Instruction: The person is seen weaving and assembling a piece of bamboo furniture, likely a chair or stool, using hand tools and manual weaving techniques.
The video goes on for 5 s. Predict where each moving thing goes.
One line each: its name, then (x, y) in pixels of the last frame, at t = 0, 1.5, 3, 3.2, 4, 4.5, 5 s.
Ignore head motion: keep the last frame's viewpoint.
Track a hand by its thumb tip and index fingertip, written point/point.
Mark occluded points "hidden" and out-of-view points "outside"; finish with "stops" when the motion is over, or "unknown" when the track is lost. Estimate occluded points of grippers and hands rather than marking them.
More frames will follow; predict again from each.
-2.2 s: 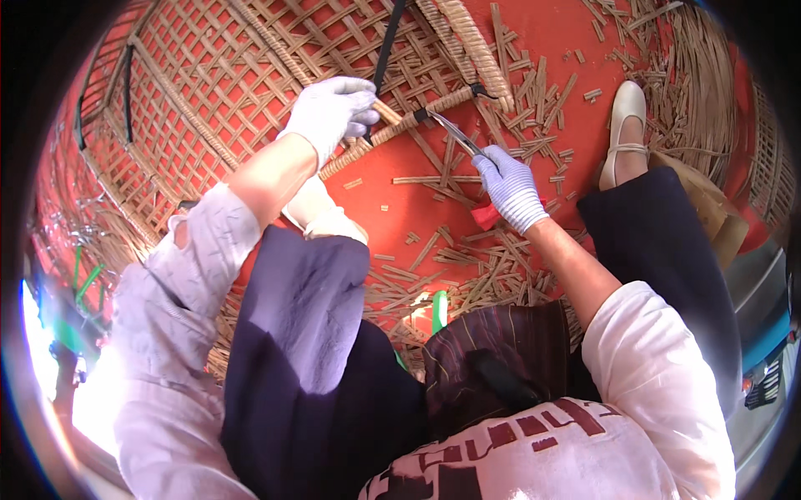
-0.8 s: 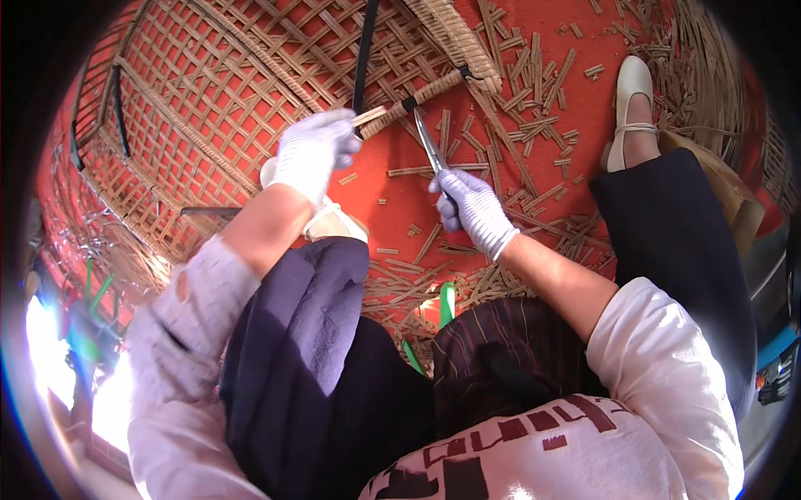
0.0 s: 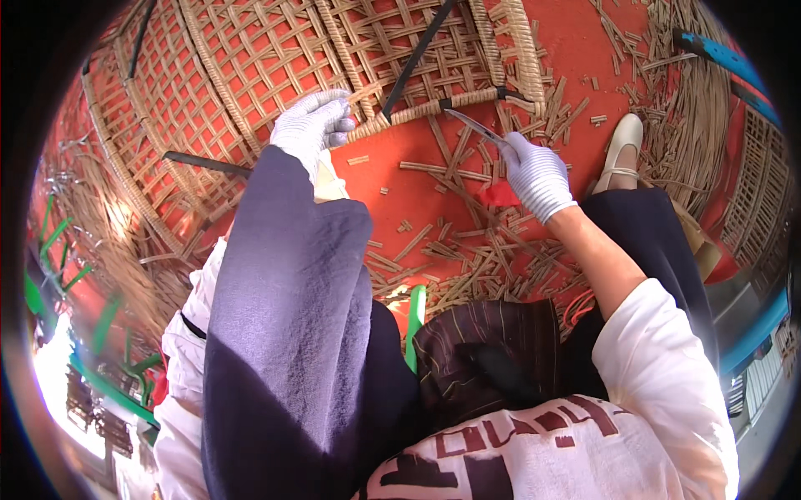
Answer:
metal blade tool with red ribbon: (493, 137) (490, 121) (486, 126) (485, 127) (483, 131) (483, 131) (449, 199)
short tan weaving strip: (363, 92) (360, 96) (432, 83) (448, 89) hidden hidden hidden
left hand: (342, 100)/(344, 95) (339, 104)/(343, 99) (424, 69)/(424, 64) (445, 73)/(450, 69) (479, 95)/(464, 92) (451, 98)/(452, 98) (454, 96)/(464, 88)
right hand: (506, 147)/(511, 149) (503, 130)/(504, 123) (501, 127)/(505, 133) (500, 128)/(504, 133) (496, 132)/(506, 136) (499, 134)/(506, 137) (479, 176)/(479, 162)

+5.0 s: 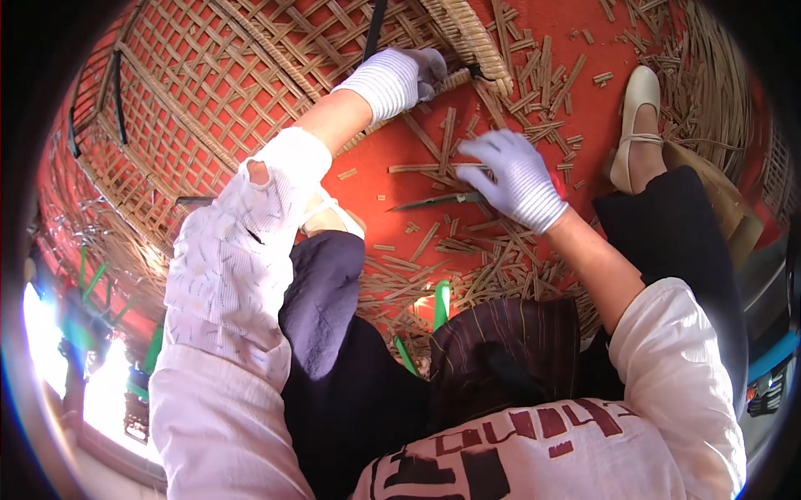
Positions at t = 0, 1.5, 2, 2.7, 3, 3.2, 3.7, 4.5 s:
left hand: (428, 87)/(438, 76) (408, 109)/(400, 96) (405, 107)/(399, 93) (407, 107)/(399, 95) (409, 104)/(403, 93) (407, 102)/(403, 91) (417, 95)/(413, 81) (422, 93)/(409, 95)
right hand: (469, 172)/(467, 155) (428, 97)/(436, 93) (433, 93)/(425, 87) (431, 92)/(431, 84) (433, 87)/(426, 80) (430, 88)/(426, 82) (468, 151)/(478, 128) (477, 208)/(478, 195)

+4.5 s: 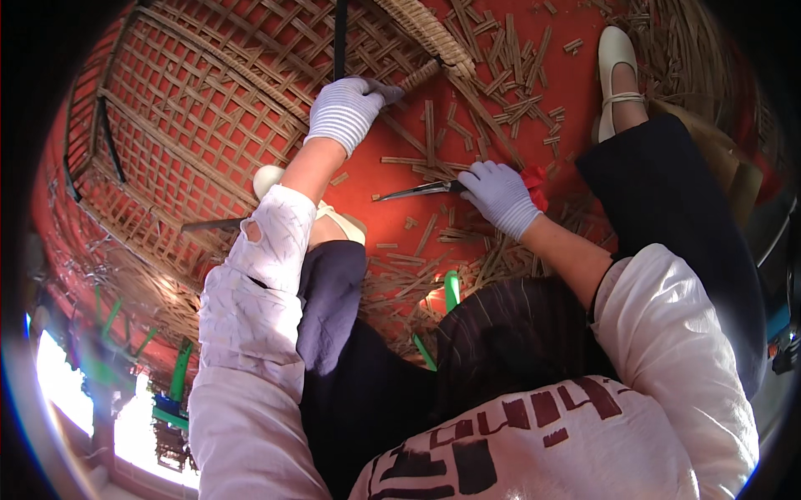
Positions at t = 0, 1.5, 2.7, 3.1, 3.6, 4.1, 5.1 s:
metal blade tool with red ribbon: (441, 187) (386, 156) (370, 143) (375, 144) (405, 144) (406, 143) (427, 152)
left hand: (396, 93)/(386, 97) (384, 89)/(374, 100) (381, 93)/(374, 99) (379, 95)/(373, 102) (392, 95)/(383, 100) (396, 96)/(381, 95) (393, 102)/(383, 91)
right hand: (470, 196)/(469, 182) (376, 165)/(372, 176) (363, 143)/(359, 152) (368, 142)/(364, 152) (405, 150)/(399, 152) (406, 151)/(399, 154) (425, 164)/(419, 172)

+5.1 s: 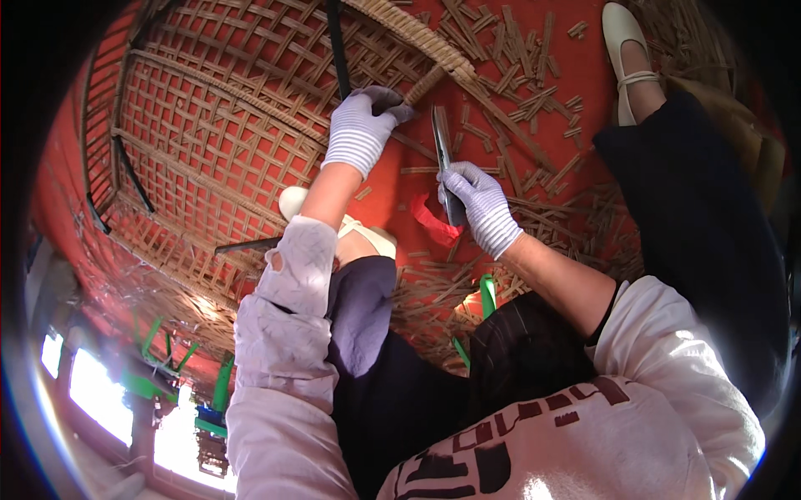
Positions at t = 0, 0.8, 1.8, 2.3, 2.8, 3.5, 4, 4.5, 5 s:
woven wicker chair frame: (229, 130) (229, 130) (234, 128) (230, 114) (214, 115) (236, 159) stops
metal blade tool with red ribbon: (444, 160) (443, 159) (473, 139) (469, 130) (481, 110) (435, 106) (421, 92) (434, 101) (418, 109)
left hand: (405, 112)/(393, 102) (406, 113)/(396, 103) (360, 106)/(348, 100) (368, 149)/(360, 127) (347, 109)/(339, 88) (360, 154)/(344, 128) (382, 148)/(368, 102) (383, 147)/(373, 99) (387, 135)/(372, 96)
right hand: (445, 173)/(440, 181) (451, 168)/(447, 178) (478, 146)/(472, 152) (480, 139)/(474, 144) (486, 118)/(481, 127) (447, 115)/(456, 110) (432, 104)/(442, 103) (440, 114)/(446, 128) (424, 119)/(431, 136)

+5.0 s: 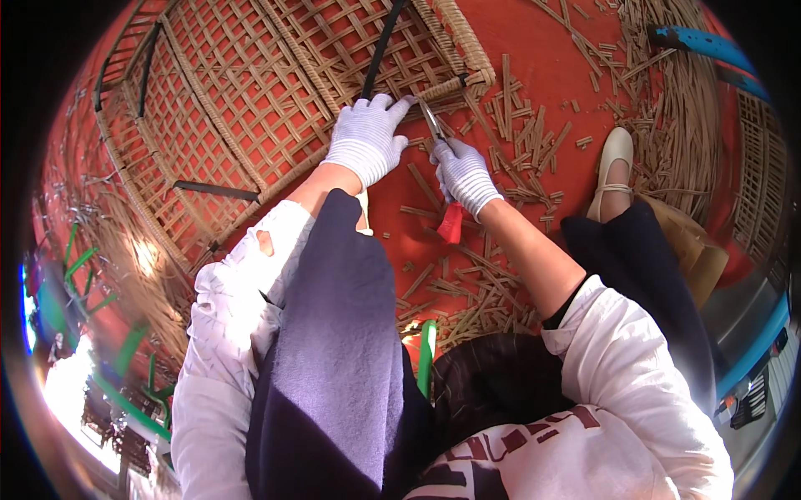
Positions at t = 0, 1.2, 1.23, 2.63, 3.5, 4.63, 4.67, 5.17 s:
metal blade tool with red ribbon: (437, 131) (458, 141) (457, 140) (447, 74) (449, 85) (438, 77) stops
left hand: (400, 141)/(404, 101) (330, 157)/(325, 136) (328, 158)/(325, 137) (335, 152)/(340, 125) stops
right hand: (439, 142)/(437, 160) (451, 152)/(445, 169) (449, 153)/(444, 170) (436, 72)/(432, 79) (437, 78)/(439, 85) (432, 74)/(416, 81) (432, 74)/(416, 81) (426, 80)/(413, 85)

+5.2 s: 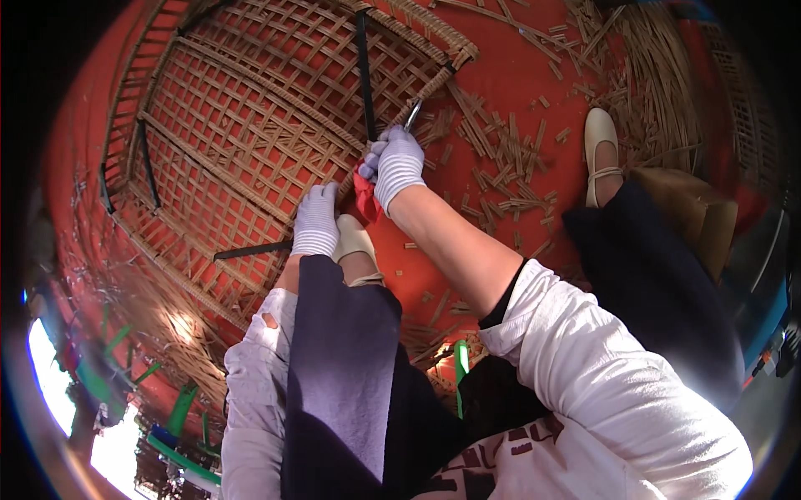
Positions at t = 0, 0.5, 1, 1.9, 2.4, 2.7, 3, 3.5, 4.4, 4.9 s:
metal blade tool with red ribbon: (408, 122) (404, 119) (407, 121) (408, 119) (408, 119) (408, 120) (410, 119) (416, 115) (426, 118) (435, 119)
left hand: (331, 209)/(334, 185) (331, 209)/(333, 187) (331, 209)/(333, 188) (330, 209)/(332, 188) (331, 209)/(334, 187) (330, 213)/(332, 187) (332, 212)/(333, 187) (332, 212)/(332, 187) (412, 99)/(409, 95) (413, 100)/(405, 99)
right hand: (396, 127)/(386, 135) (396, 121)/(385, 128) (400, 124)/(388, 136) (394, 122)/(383, 128) (396, 124)/(386, 130) (399, 125)/(388, 135) (403, 121)/(392, 132) (411, 118)/(409, 118) (420, 124)/(418, 128) (431, 127)/(429, 130)

